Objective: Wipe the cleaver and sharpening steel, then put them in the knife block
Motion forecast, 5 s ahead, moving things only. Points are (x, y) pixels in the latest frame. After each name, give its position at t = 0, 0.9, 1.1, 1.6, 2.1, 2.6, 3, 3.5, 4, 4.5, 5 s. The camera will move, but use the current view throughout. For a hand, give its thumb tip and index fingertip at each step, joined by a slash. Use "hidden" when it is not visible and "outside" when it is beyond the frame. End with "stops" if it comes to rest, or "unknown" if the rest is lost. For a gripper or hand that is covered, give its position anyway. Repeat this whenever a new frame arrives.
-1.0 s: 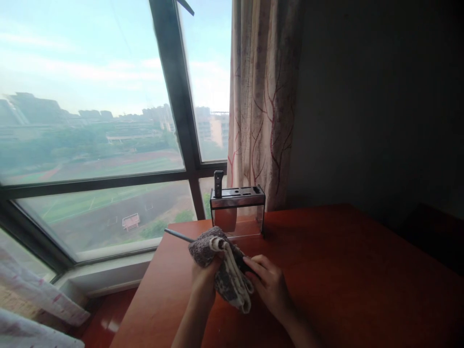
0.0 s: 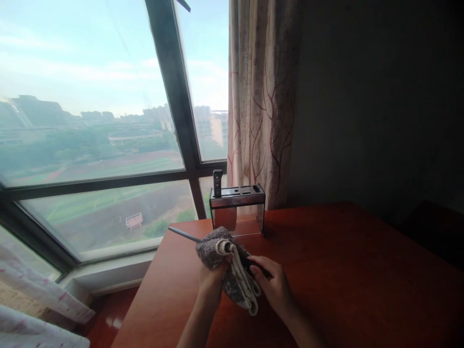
grey-brown folded cloth: (224, 265) (220, 265) (220, 264) (230, 269) (226, 269) (215, 264) (226, 266) (214, 263) (206, 262) (224, 268) (214, 265)
right hand: (252, 266)/(246, 262) (261, 259)/(251, 263) (263, 258)/(253, 263) (256, 268)/(251, 260) (256, 267)/(248, 262) (258, 267)/(254, 261) (253, 270)/(249, 263) (252, 272)/(244, 267) (270, 255)/(259, 255) (252, 270)/(247, 262) (258, 266)/(252, 260)

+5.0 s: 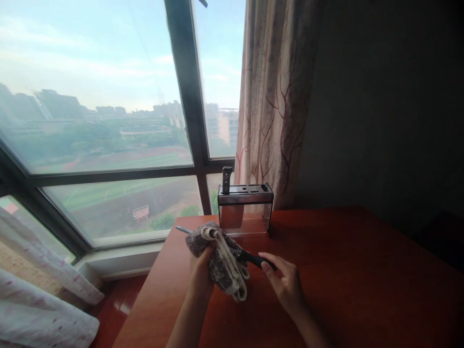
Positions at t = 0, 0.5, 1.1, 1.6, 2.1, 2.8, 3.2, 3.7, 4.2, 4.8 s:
grey-brown folded cloth: (220, 259) (206, 254) (230, 261) (214, 255) (223, 258) (221, 257) (215, 254) (230, 262) (204, 252) (205, 256)
black-handled sharpening steel: (228, 247) (236, 248) (232, 248) (237, 250) (236, 251) (231, 249) (230, 253) (229, 247) (234, 257) (251, 246)
left hand: (217, 243)/(214, 237) (199, 239)/(200, 236) (225, 245)/(224, 241) (209, 241)/(207, 234) (219, 242)/(216, 236) (216, 244)/(212, 235) (212, 244)/(208, 235) (229, 246)/(221, 239) (199, 237)/(195, 233) (203, 241)/(199, 237)
right hand: (265, 264)/(259, 257) (277, 254)/(273, 249) (267, 260)/(264, 256) (284, 249)/(276, 263) (265, 264)/(262, 260) (269, 256)/(267, 276) (264, 260)/(257, 272) (254, 275)/(249, 276) (267, 262)/(262, 283) (283, 252)/(282, 244)

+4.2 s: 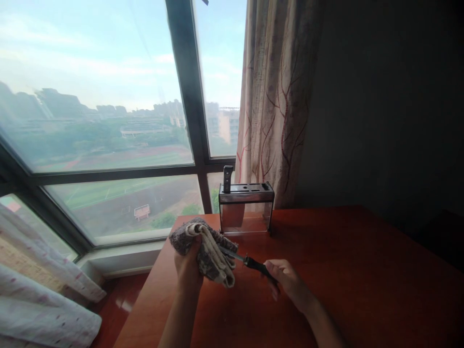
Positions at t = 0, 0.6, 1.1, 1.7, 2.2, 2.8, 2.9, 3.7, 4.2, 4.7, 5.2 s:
grey-brown folded cloth: (205, 250) (206, 254) (207, 270) (205, 264) (201, 255) (222, 257) (218, 255) (197, 256) (208, 255) (173, 252) (197, 250)
black-handled sharpening steel: (235, 255) (252, 244) (257, 249) (253, 247) (243, 254) (229, 249) (225, 250) (219, 263) (219, 260) (225, 263) (244, 250)
left hand: (200, 236)/(196, 232) (204, 240)/(200, 236) (207, 248)/(207, 241) (203, 244)/(203, 238) (188, 245)/(194, 241) (215, 240)/(219, 240) (210, 239)/(214, 238) (176, 243)/(188, 234) (192, 240)/(200, 236) (154, 246)/(163, 233) (187, 236)/(192, 233)
right hand: (268, 260)/(262, 281) (284, 251)/(283, 242) (295, 242)/(292, 247) (292, 245)/(289, 246) (279, 252)/(279, 268) (253, 273)/(248, 272) (250, 275)/(247, 270) (254, 271)/(250, 292) (242, 287)/(240, 281) (257, 274)/(255, 274) (280, 255)/(274, 255)

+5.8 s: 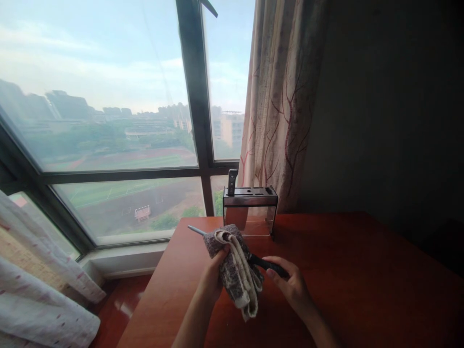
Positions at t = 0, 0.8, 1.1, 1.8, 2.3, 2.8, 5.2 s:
grey-brown folded cloth: (235, 268) (241, 270) (244, 270) (233, 263) (224, 260) (214, 254) (248, 246)
black-handled sharpening steel: (240, 251) (239, 250) (238, 250) (234, 251) (240, 251) (249, 247) (234, 243)
left hand: (230, 247)/(234, 247) (241, 255)/(238, 246) (246, 259)/(240, 250) (232, 249)/(227, 243) (222, 245)/(217, 239) (209, 240)/(207, 236) (241, 252)/(237, 238)
right hand: (268, 271)/(263, 262) (268, 269)/(263, 264) (276, 260)/(266, 272) (266, 273)/(261, 263) (285, 256)/(273, 258) (289, 256)/(286, 247) unknown

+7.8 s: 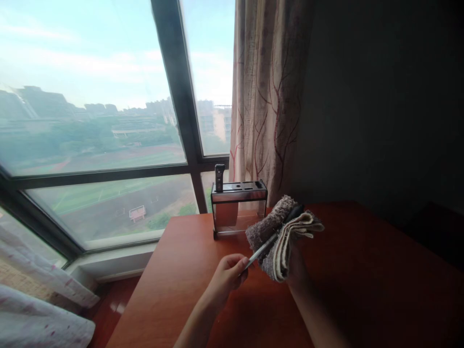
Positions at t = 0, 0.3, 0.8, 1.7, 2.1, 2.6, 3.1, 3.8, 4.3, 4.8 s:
grey-brown folded cloth: (283, 237) (283, 231) (281, 235) (277, 240) (275, 239) (275, 240) (268, 244) (269, 248) (270, 241) (276, 240)
black-handled sharpening steel: (268, 244) (265, 233) (263, 233) (261, 234) (266, 234) (260, 234) (267, 238) (268, 239) (268, 238) (260, 236)
left hand: (248, 258)/(252, 271) (241, 256)/(243, 257) (242, 254)/(245, 258) (246, 254)/(247, 262) (248, 258)/(250, 262) (246, 254)/(246, 263) (247, 259)/(247, 267) (246, 257)/(247, 272) (249, 261)/(249, 264) (246, 255)/(248, 266)
right hand: (287, 233)/(275, 231) (277, 235)/(283, 221) (278, 238)/(280, 225) (270, 240)/(277, 230) (270, 236)/(274, 229) (270, 240)/(277, 230) (278, 240)/(275, 236) (281, 242)/(275, 238) (267, 238)/(269, 232) (270, 245)/(278, 235)

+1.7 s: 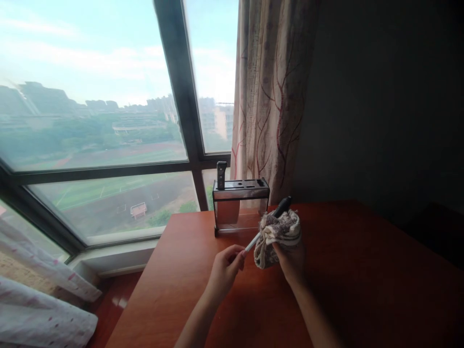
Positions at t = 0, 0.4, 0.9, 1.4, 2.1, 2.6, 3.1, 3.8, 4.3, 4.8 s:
grey-brown folded cloth: (278, 238) (277, 236) (277, 238) (270, 242) (271, 246) (272, 238) (278, 238) (272, 240) (285, 232) (280, 231)
left hand: (248, 252)/(249, 259) (250, 256)/(252, 260) (248, 251)/(247, 260) (249, 256)/(248, 264) (248, 254)/(248, 269) (250, 258)/(251, 262) (248, 252)/(249, 263) (248, 257)/(249, 264) (244, 252)/(244, 258) (253, 257)/(254, 263)
right hand: (271, 238)/(279, 228) (272, 234)/(276, 227) (272, 238)/(279, 228) (280, 238)/(277, 234) (283, 240)/(277, 236) (269, 236)/(271, 230) (271, 243)/(280, 233) (280, 239)/(278, 233) (300, 228)/(289, 222) (284, 238)/(279, 230)

